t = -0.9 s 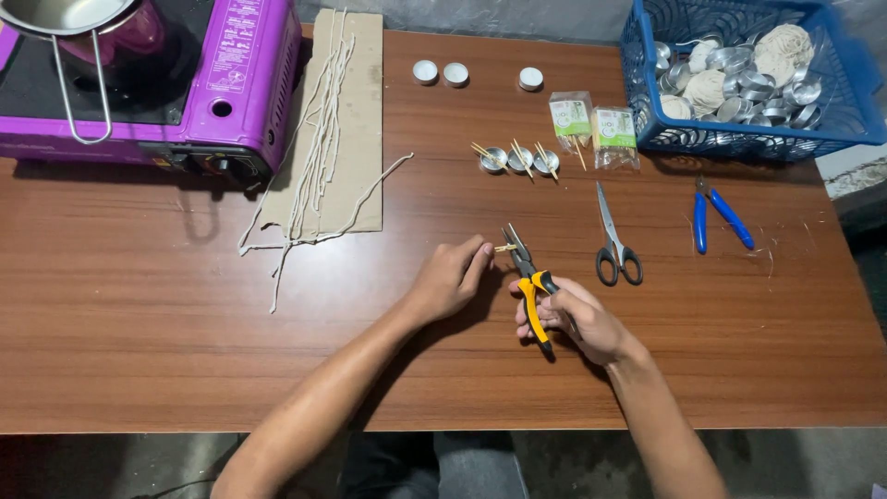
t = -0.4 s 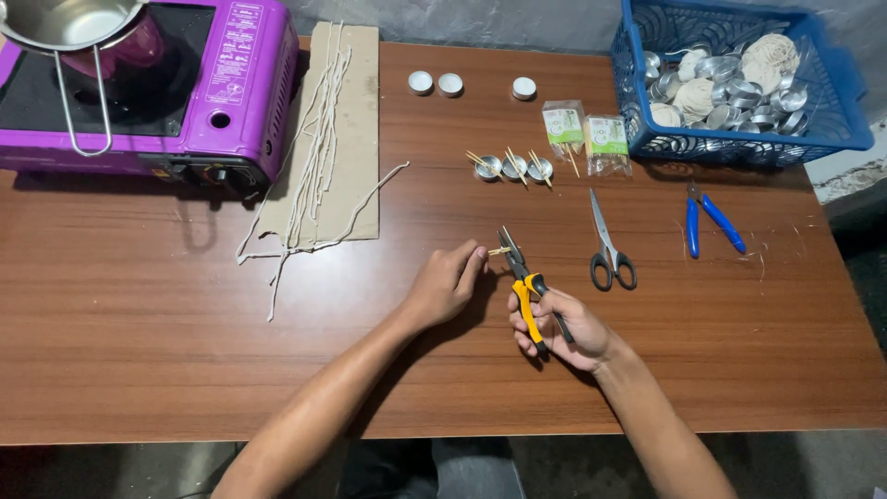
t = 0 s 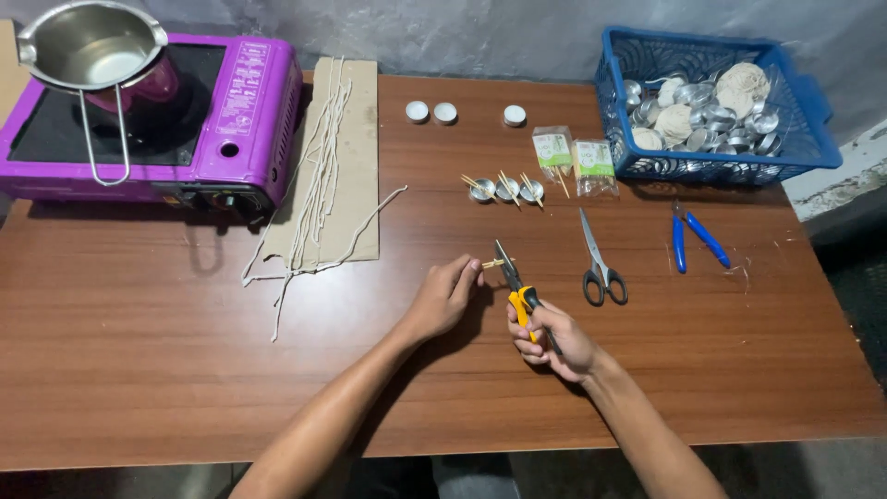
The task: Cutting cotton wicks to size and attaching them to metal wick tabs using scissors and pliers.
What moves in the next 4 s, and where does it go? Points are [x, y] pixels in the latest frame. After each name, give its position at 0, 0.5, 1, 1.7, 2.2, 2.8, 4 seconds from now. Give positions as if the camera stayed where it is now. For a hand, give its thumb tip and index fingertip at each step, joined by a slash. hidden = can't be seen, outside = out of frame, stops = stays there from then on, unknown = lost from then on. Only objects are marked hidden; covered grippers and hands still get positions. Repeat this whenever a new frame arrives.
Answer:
yellow and black pliers: [520, 294] [520, 295] [519, 297] [519, 297] [520, 297] [555, 274] [613, 253]
toothpick pair with wick: [496, 263] [498, 262] [496, 264] [491, 265] [495, 266] [471, 243] [479, 249]
left hand: [476, 260]/[478, 286] [478, 262]/[483, 287] [476, 263]/[476, 289] [476, 265]/[474, 292] [478, 267]/[478, 290] [448, 245]/[453, 274] [458, 250]/[448, 280]
right hand: [524, 326]/[509, 311] [519, 321]/[515, 318] [524, 330]/[493, 304] [525, 314]/[495, 298] [528, 329]/[507, 316] [552, 302]/[549, 258] [596, 255]/[620, 239]

